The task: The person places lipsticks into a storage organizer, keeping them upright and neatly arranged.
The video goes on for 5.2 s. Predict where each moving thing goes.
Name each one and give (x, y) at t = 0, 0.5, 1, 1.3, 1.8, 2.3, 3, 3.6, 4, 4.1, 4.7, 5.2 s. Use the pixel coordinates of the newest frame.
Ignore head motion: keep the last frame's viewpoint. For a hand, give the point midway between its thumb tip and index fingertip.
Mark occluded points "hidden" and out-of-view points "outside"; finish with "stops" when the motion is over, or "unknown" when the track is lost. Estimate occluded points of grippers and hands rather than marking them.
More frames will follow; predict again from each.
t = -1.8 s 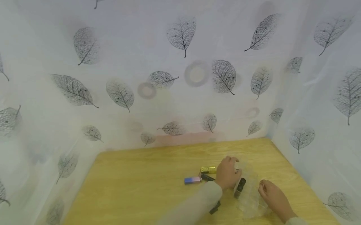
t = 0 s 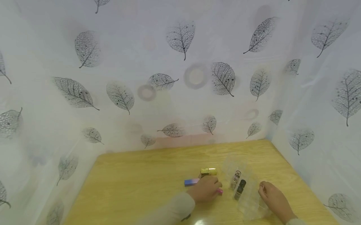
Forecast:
hot pink lipstick: (217, 191) (217, 191) (217, 191) (217, 191) (217, 192) (216, 193) (216, 195) (217, 195) (220, 193) (221, 191) (225, 190) (227, 187)
left hand: (221, 191) (216, 194) (215, 193) (214, 191) (215, 192) (215, 194) (214, 195) (215, 195) (221, 194) (223, 194) (227, 193) (229, 190)

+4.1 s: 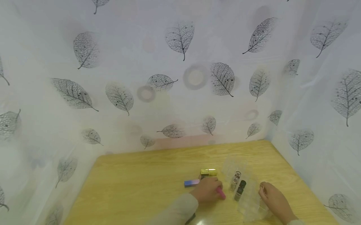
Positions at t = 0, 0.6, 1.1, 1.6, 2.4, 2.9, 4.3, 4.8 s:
hot pink lipstick: (221, 193) (225, 190) (227, 188) (230, 181) (242, 172) (245, 172) (246, 176) (246, 178)
left hand: (223, 195) (227, 194) (229, 191) (233, 182) (245, 171) (248, 172) (248, 176) (248, 177)

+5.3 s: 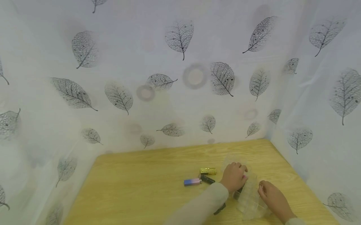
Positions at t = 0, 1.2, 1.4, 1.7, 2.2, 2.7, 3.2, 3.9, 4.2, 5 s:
blue-to-pink gradient lipstick: (192, 182) (192, 182) (192, 182) (192, 182) (192, 182) (197, 182) (196, 181) (197, 182) stops
left hand: (247, 174) (220, 176) (215, 177) (208, 178) (199, 180) (197, 181) (196, 181) (197, 181) stops

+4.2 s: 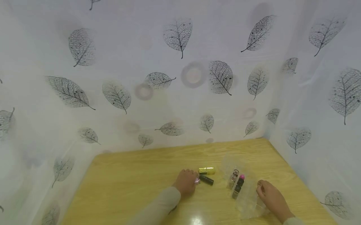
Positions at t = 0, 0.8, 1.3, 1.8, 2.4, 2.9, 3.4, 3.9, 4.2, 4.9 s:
blue-to-pink gradient lipstick: (196, 181) (198, 180) (200, 181) (201, 181) (201, 175) (205, 172) (208, 169) (212, 168) (220, 169) (236, 175)
left hand: (195, 181) (197, 181) (198, 181) (198, 182) (201, 177) (207, 173) (211, 171) (216, 170) (224, 171) (240, 176)

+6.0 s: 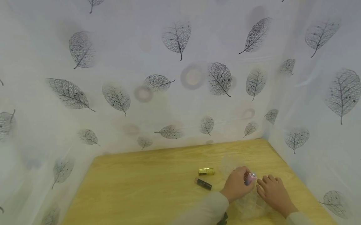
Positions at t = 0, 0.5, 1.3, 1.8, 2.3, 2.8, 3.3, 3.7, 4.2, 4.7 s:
blue-to-pink gradient lipstick: (250, 179) (250, 184) (250, 181) (251, 180) (249, 187) (246, 189) stops
left hand: (252, 179) (252, 184) (251, 180) (251, 180) (248, 184) (248, 183) (230, 174) (213, 173) (208, 184) (204, 185)

